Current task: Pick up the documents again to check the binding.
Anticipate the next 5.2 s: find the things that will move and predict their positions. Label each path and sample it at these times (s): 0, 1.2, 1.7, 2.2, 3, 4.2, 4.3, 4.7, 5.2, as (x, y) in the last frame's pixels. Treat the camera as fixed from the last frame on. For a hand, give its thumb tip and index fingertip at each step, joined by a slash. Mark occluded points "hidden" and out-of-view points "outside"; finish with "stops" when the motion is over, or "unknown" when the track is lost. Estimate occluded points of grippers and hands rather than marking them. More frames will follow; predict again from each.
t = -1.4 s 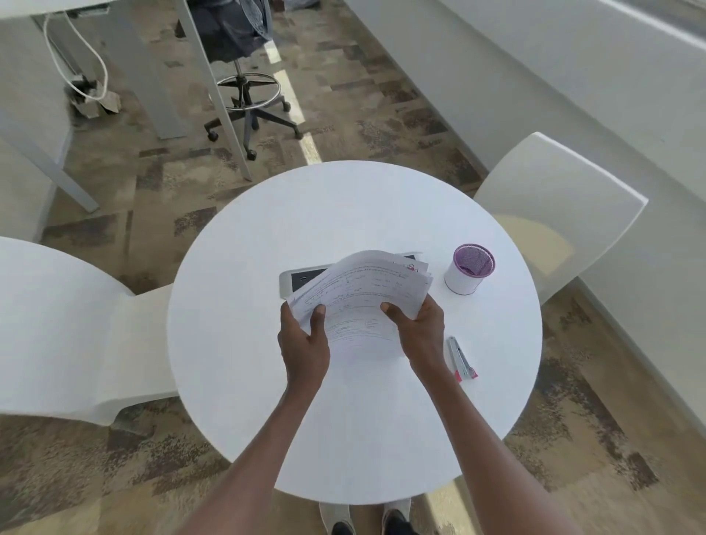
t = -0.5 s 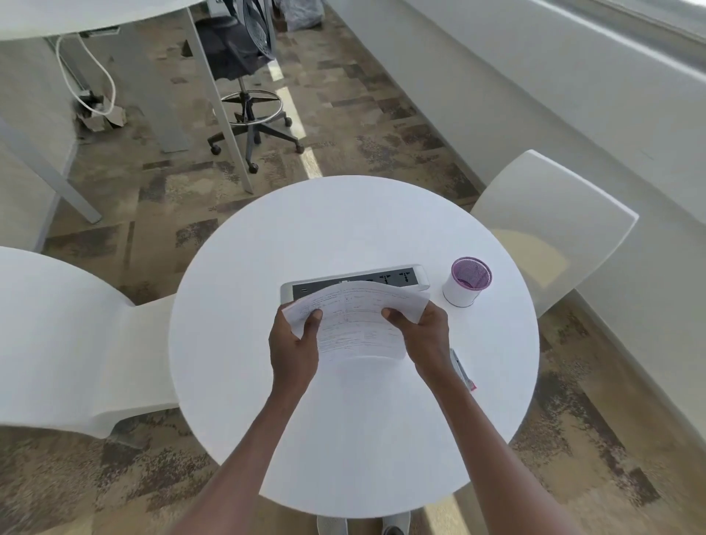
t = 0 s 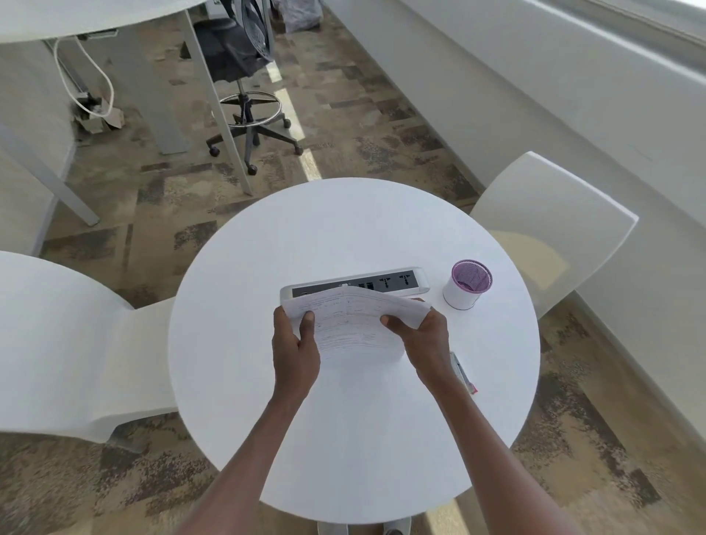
stack of printed paper documents: (355, 318) (357, 334) (364, 341) (378, 330) (394, 333) (362, 347) (361, 346) (359, 346) (352, 334)
small silver and pink stapler: (463, 374) (463, 374) (463, 374) (463, 374) (463, 374) (459, 374) (459, 375) (452, 366) (446, 301)
left hand: (307, 314)/(302, 322) (306, 301)/(307, 313) (338, 277)/(336, 289) (354, 268)/(356, 261) (375, 256)/(370, 248) (347, 298)/(343, 292) (347, 298)/(343, 290) (349, 299)/(346, 291) (344, 289)/(343, 283)
right hand: (382, 321)/(390, 309) (404, 303)/(421, 281) (375, 261)/(373, 233) (388, 252)/(383, 233) (400, 250)/(397, 237) (452, 376)/(462, 369) (460, 379)/(462, 373) (448, 367)/(453, 370) (443, 297)/(433, 298)

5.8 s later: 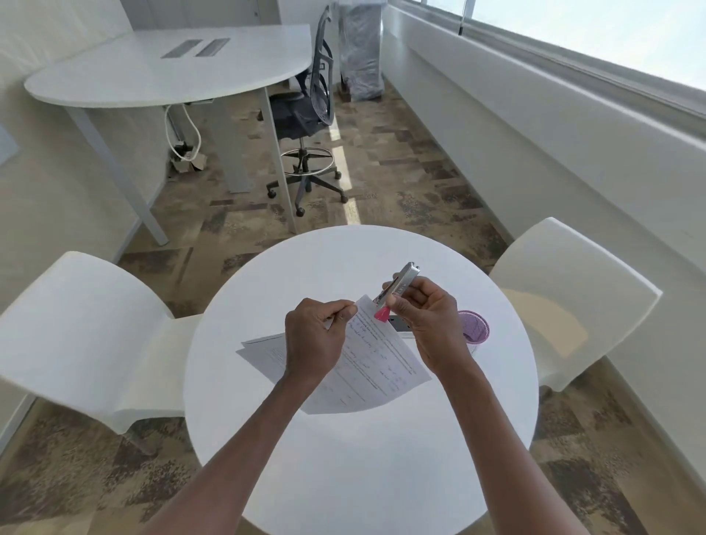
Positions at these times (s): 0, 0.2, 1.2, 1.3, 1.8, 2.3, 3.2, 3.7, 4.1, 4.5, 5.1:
stack of printed paper documents: (349, 366) (348, 367) (355, 364) (355, 364) (355, 363) (343, 361) (334, 345) (338, 345) (342, 340) (356, 341) (362, 360)
small silver and pink stapler: (396, 288) (394, 290) (401, 290) (402, 289) (401, 290) (391, 285) (439, 388) (448, 403) (446, 411) stops
left hand: (352, 306)/(347, 299) (353, 309)/(350, 301) (365, 306)/(358, 295) (366, 305)/(360, 293) (366, 308)/(360, 297) (349, 303)/(344, 295) (313, 307)/(315, 308) (312, 311)/(313, 313) (314, 307)/(314, 309) (313, 300)/(313, 301) (311, 342)/(316, 329)
right hand: (388, 299)/(392, 281) (385, 301)/(387, 282) (388, 300)/(392, 283) (388, 299)/(392, 284) (388, 300)/(390, 287) (381, 296)/(386, 276) (435, 394)/(433, 397) (449, 413)/(450, 415) (418, 393)/(445, 374) (383, 373)/(385, 350) (399, 389)/(396, 377)

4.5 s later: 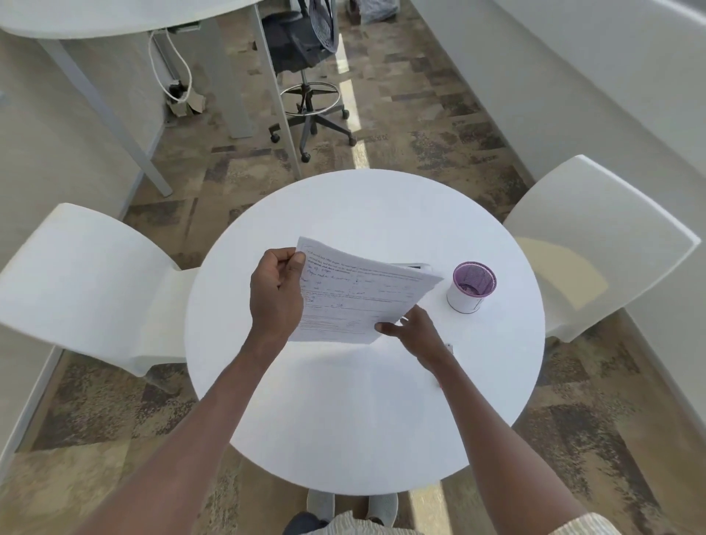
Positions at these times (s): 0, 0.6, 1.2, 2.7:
stack of printed paper documents: (347, 296) (356, 315) (347, 360) (342, 355)
left hand: (296, 253)/(297, 254) (301, 296)/(307, 283) (300, 372)/(302, 358) (306, 391)/(304, 370)
right hand: (379, 328)/(382, 304) (395, 343)/(392, 331) (396, 381)/(399, 357) (373, 398)/(388, 368)

